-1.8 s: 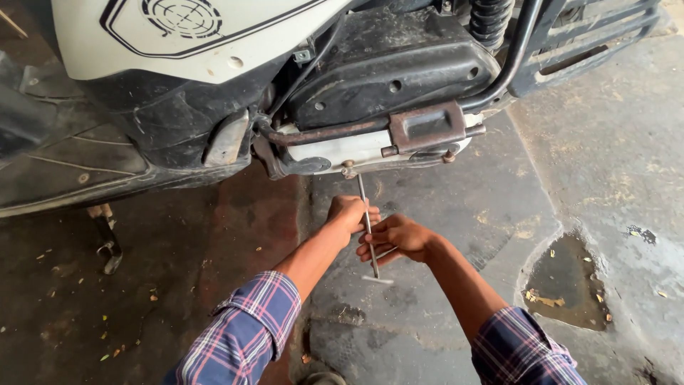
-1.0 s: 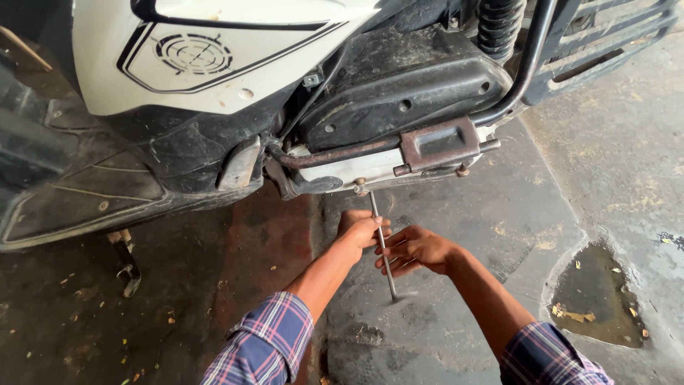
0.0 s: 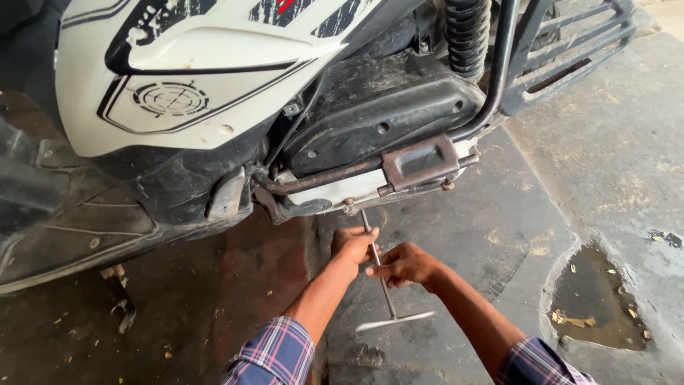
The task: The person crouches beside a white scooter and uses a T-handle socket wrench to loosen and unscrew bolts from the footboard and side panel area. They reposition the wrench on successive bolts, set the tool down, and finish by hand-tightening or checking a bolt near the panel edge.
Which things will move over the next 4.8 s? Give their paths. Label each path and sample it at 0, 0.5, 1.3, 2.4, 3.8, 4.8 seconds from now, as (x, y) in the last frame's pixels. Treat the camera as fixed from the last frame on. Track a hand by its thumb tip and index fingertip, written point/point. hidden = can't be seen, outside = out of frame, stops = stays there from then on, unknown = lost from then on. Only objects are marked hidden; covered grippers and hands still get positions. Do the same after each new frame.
metal T-handle socket wrench: (378, 266) (383, 265) (382, 272) (384, 292) (362, 292) (450, 288)
left hand: (377, 231)/(377, 234) (369, 230)/(374, 224) (352, 217)/(366, 216) (342, 217)/(349, 216) (294, 217)/(293, 214) (382, 197)/(390, 192)
right hand: (370, 274)/(380, 277) (370, 268)/(376, 279) (373, 276)/(380, 282) (385, 311)/(382, 316) (366, 306)/(360, 305) (450, 297)/(446, 288)

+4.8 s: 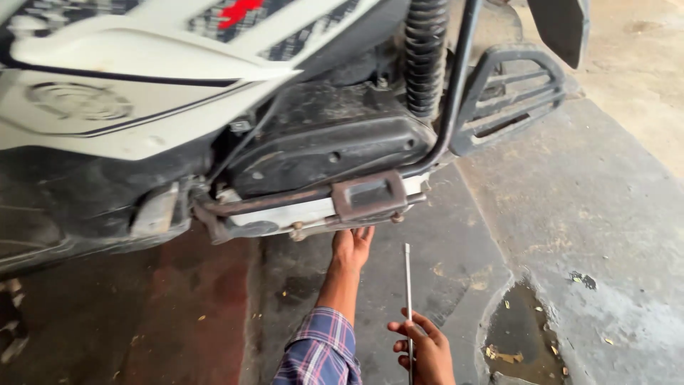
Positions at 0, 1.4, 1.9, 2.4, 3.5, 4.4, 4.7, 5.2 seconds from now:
metal T-handle socket wrench: (409, 312) (391, 288) (390, 288) (388, 283) stops
left hand: (345, 217)/(353, 211) (358, 221)/(362, 219) (359, 219)/(363, 218) (358, 218)/(363, 219) (360, 217)/(363, 218) (360, 215)/(363, 217) (360, 213)/(363, 215) (467, 315)/(447, 303)
right hand: (409, 322)/(405, 313) (416, 282)/(387, 273) (403, 302)/(386, 296) (402, 300)/(387, 292) (392, 298)/(382, 291) (387, 298)/(381, 290) (391, 294)/(380, 288) (386, 345)/(380, 335)

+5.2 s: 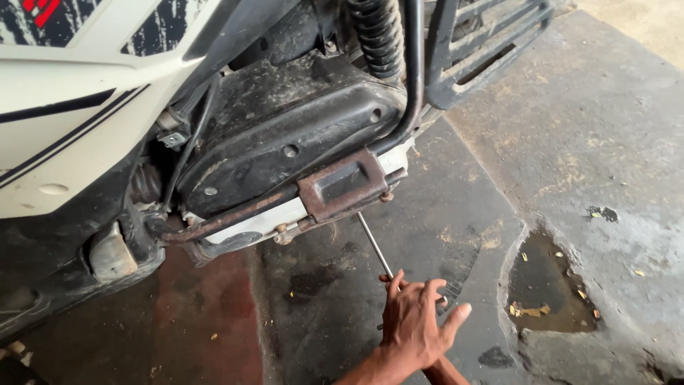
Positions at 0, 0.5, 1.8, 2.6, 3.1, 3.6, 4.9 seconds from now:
left hand: (464, 304)/(445, 288) (445, 300)/(431, 309) (385, 249)/(371, 248) (385, 242)/(381, 236) (379, 242)/(379, 238) (375, 235)/(377, 229) (377, 238)/(376, 232)
right hand: (393, 331)/(386, 320) (390, 310)/(379, 296) (404, 314)/(395, 261) (384, 289)/(394, 292) stops

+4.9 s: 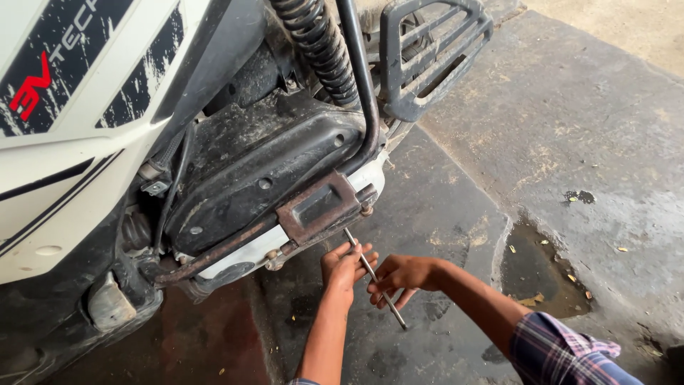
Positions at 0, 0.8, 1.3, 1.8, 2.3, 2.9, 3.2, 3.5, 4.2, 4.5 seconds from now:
metal T-handle socket wrench: (375, 278) (370, 283) (370, 289) (383, 287) (435, 300) (423, 281) (426, 251) (425, 243) stops
left hand: (360, 246)/(360, 241) (330, 220)/(339, 218) (329, 219)/(338, 217) (331, 223)/(338, 223) (331, 222)/(344, 224) (319, 226)/(325, 223) (318, 224)/(322, 223) (337, 215)/(343, 208) (342, 194)/(334, 183) (337, 192)/(335, 181)
right hand: (372, 290)/(379, 295) (376, 303)/(377, 302) (370, 303)/(376, 303) (390, 299)/(385, 306) (446, 317)/(445, 325) (422, 298)/(424, 306) (423, 268)/(416, 272) (422, 254)/(412, 257) (432, 260)/(421, 258) (433, 259)/(421, 257)

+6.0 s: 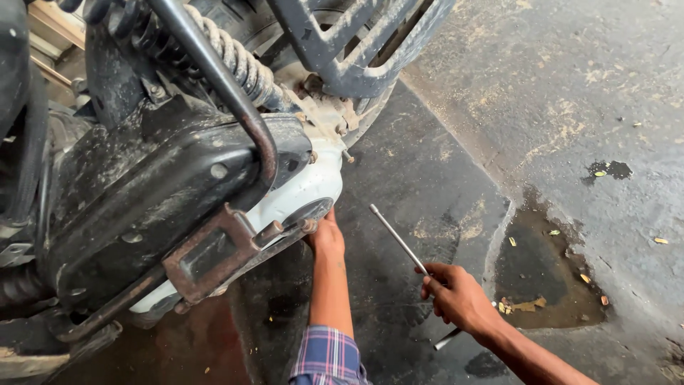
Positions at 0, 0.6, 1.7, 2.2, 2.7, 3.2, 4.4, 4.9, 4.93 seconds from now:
metal T-handle socket wrench: (419, 264) (419, 275) (380, 298) stops
bunch of metal bolts: hidden hidden hidden hidden hidden hidden (266, 332) (107, 321) (107, 321)
left hand: (310, 202)/(310, 194) (306, 209)/(313, 202) (317, 204)/(325, 200) (312, 200)/(318, 196) (305, 194)/(323, 181) (314, 193)/(328, 186) (239, 302)/(254, 315) (127, 278)/(131, 280) (128, 277)/(131, 280)
right hand: (427, 281)/(419, 271) (427, 289)/(425, 281) (354, 156)/(354, 154) (308, 186)/(315, 179) (279, 188)/(293, 181) (278, 186)/(293, 177) (193, 291)/(208, 276) (192, 269)/(204, 262) (195, 271)/(208, 263)

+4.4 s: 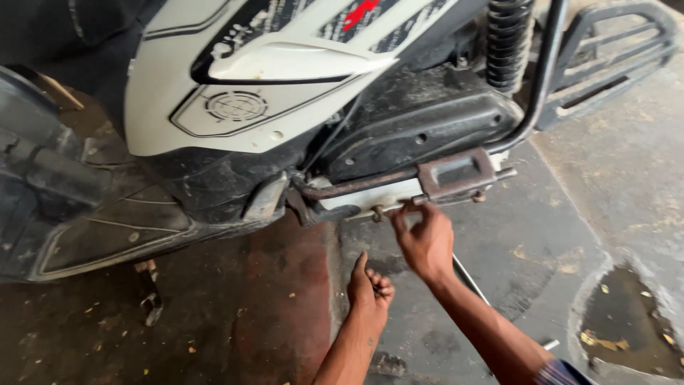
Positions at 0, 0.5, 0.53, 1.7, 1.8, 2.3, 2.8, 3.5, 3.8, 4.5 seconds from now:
bunch of metal bolts: (377, 292) (306, 215) (305, 215) hidden hidden hidden (378, 239) hidden hidden (432, 376)
long metal bolt: hidden (396, 197) (398, 196) (358, 241) (352, 241) hidden hidden hidden hidden hidden
left hand: (360, 257)/(373, 272) (327, 190)/(321, 194) (326, 190)/(321, 194) (326, 247)/(336, 256) (338, 235)/(347, 243) (366, 219)/(366, 231) (374, 218)/(377, 224) (382, 223)/(380, 224) (382, 226)/(387, 232) (455, 245)/(448, 242)
right hand: (393, 218)/(398, 213) (398, 201)/(405, 200) (397, 204)/(404, 203) (360, 223)/(351, 222) (358, 220)/(350, 222) (399, 210)/(390, 213) (409, 231)/(405, 230) (448, 270)/(442, 275) (426, 330)/(421, 329) (477, 217)/(476, 210)

